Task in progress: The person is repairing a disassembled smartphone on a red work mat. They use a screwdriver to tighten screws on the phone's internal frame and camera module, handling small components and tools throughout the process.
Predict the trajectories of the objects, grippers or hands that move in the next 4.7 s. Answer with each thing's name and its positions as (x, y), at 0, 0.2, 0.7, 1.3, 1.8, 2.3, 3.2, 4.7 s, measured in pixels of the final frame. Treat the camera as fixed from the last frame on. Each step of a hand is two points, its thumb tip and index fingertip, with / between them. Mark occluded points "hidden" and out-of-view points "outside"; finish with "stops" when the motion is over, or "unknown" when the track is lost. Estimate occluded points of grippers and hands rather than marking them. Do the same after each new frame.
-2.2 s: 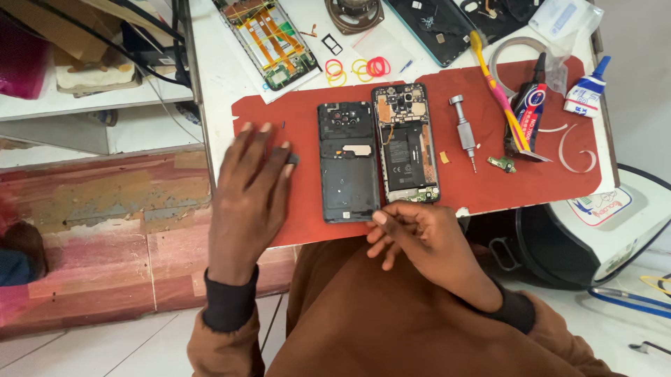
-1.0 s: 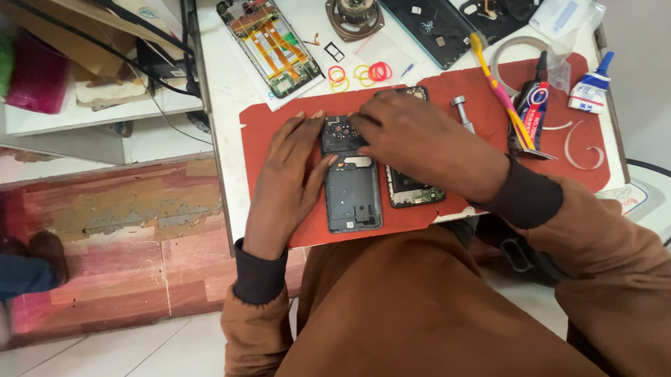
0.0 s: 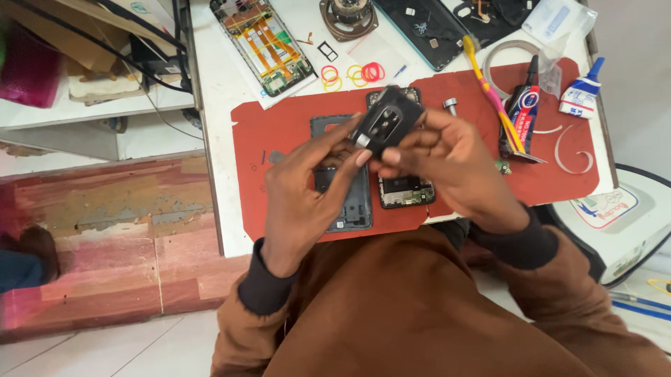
black camera module cover: (387, 121) (386, 138) (398, 103) (399, 107) (397, 108) (396, 110) (426, 120) (447, 153)
opened smartphone with exposed battery: (403, 168) (403, 168) (403, 168) (403, 168) (403, 168) (408, 148) (433, 150) (464, 173)
left hand: (365, 156)/(357, 114) (367, 148)/(364, 117) (345, 135)/(337, 103) (368, 131)/(372, 105) (374, 127)/(371, 112) (376, 123)/(374, 94) (395, 123)/(395, 101) (420, 161)/(418, 135)
right hand: (396, 156)/(389, 128) (390, 163)/(388, 122) (409, 137)/(410, 78) (414, 133)/(405, 86) (413, 116)/(401, 86) (411, 119)/(410, 89) (452, 112)/(440, 84) (458, 144)/(461, 137)

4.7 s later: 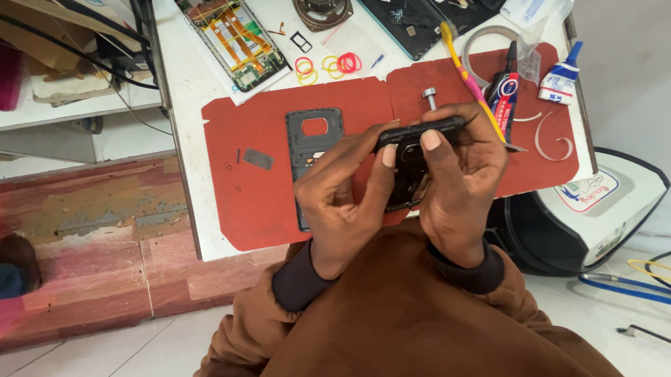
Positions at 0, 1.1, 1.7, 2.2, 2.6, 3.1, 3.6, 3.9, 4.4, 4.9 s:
black camera module cover: (415, 142) (411, 134) (426, 139) (401, 130) (395, 122) (390, 114) (381, 106) (376, 106) (373, 102) (367, 105)
opened smartphone with exposed battery: (409, 168) (407, 162) (412, 166) (398, 156) (396, 151) (390, 149) (383, 147) (377, 147) (379, 144) (369, 142)
left hand: (389, 151)/(385, 125) (387, 141)/(388, 107) (386, 147)/(385, 122) (366, 135)/(369, 106) (361, 126)/(364, 100) (363, 136)/(357, 89) (355, 131)/(354, 87) (354, 131)/(347, 85) (325, 139)/(328, 110) (327, 243)/(317, 156)
right hand: (428, 133)/(432, 125) (415, 131)/(428, 103) (406, 138)/(432, 122) (441, 116)/(418, 101) (437, 116)/(414, 92) (422, 122)/(415, 91) (413, 116)/(405, 81) (410, 120)/(404, 83) (405, 117)/(403, 88) (409, 119)/(422, 93)

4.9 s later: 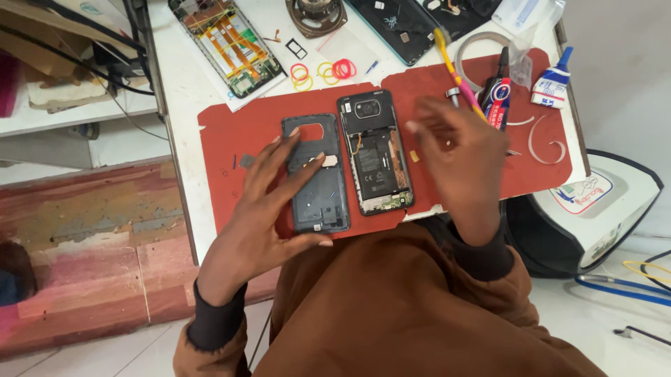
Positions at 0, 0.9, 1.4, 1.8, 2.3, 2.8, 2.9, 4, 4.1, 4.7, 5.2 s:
small black speaker cover strip: (324, 161) (327, 170) (317, 165) (317, 156) (402, 115) (407, 164) (416, 165) (423, 179) (417, 186) (389, 199) (390, 201)
left hand: (331, 247)/(321, 160) (319, 174)/(318, 159) (316, 177)/(300, 140) (334, 172)/(327, 166) (329, 183)/(320, 172) (388, 186)/(396, 160) (389, 186)/(399, 161) (379, 224)/(395, 200) (387, 222)/(394, 205) (369, 217)/(359, 195) (367, 221)/(372, 203)
right hand: (412, 124)/(425, 99) (338, 174)/(335, 156) (349, 166)/(347, 150) (350, 165)/(344, 154) (409, 143)/(409, 133) (399, 182)/(391, 179) (406, 179)/(395, 177) (448, 177)/(436, 169) (441, 184)/(429, 173) (411, 196)/(403, 187) (409, 196)/(416, 182)

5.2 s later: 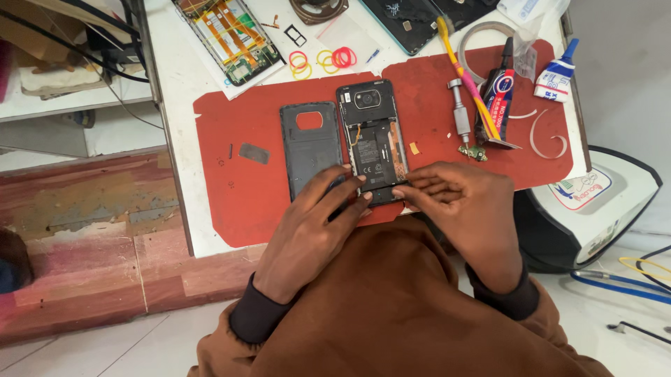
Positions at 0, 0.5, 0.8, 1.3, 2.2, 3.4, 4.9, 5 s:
left hand: (360, 215)/(366, 197) (355, 222)/(363, 199) (350, 229)/(367, 195) (352, 228)/(366, 198) (358, 230)/(376, 193) (366, 190)/(348, 187) (368, 226)/(372, 197) (364, 223)/(368, 197)
right hand: (403, 190)/(410, 176) (411, 191)/(409, 184) (418, 188)/(415, 179) (412, 190)/(413, 181) (410, 191)/(413, 187) (410, 189)/(415, 184) (416, 222)/(399, 185) (416, 225)/(399, 187)

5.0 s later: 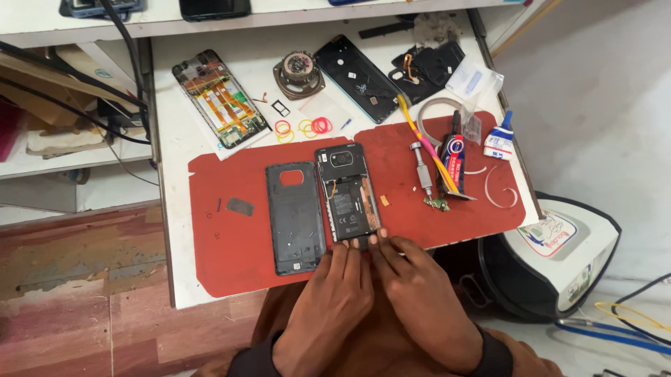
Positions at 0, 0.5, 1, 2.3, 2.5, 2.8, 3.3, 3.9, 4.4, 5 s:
small black speaker cover strip: (361, 243) (365, 242) (362, 242) hidden hidden hidden (379, 231) stops
silver precision screwdriver: (423, 174) (415, 166) (412, 169) (300, 220) (304, 206) (319, 196) (345, 186) (344, 187) (347, 186) (354, 184)
left hand: (347, 276)/(349, 251) (348, 283)/(350, 255) (355, 279)/(370, 238) (364, 284)/(359, 275) (360, 280)/(357, 266) (360, 274)/(364, 254) (317, 231)/(295, 206) (314, 226)/(310, 214) stops
right hand: (395, 276)/(377, 241) (408, 169)/(419, 157) (419, 164)/(423, 149) (307, 235)/(291, 178) (307, 220)/(300, 160) (323, 207)/(326, 148) (348, 196)/(360, 143) (344, 199)/(362, 141) (350, 196)/(368, 141) (358, 195)/(377, 141)

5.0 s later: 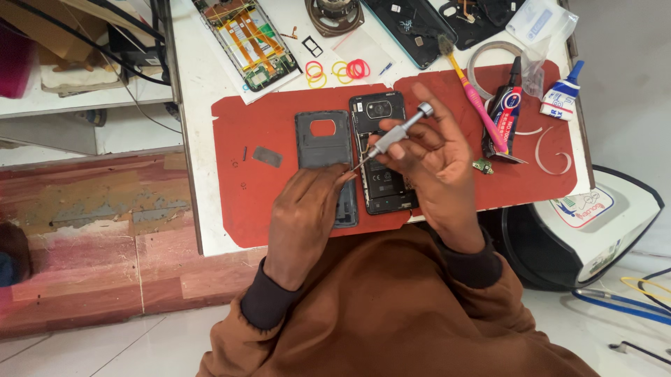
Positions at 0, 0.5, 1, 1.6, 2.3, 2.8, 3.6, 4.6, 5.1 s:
silver precision screwdriver: (391, 137) (451, 157) (451, 165) (448, 170) (446, 168) (430, 190) (429, 189) (437, 186) (431, 190)
left hand: (345, 179)/(341, 169) (393, 230)/(407, 212) (399, 223)/(406, 212) (400, 224)/(410, 208) (399, 228)/(409, 210) (399, 225)/(409, 208) (394, 218)/(411, 200) (400, 213)/(404, 200) (400, 211)/(404, 198)
right hand: (395, 149)/(421, 89) (451, 164)/(480, 106) (451, 172)/(477, 117) (448, 174)/(472, 122) (447, 172)/(468, 121) (436, 195)/(431, 178) (438, 191)/(433, 170) (445, 183)/(442, 168) (447, 187)/(432, 171)

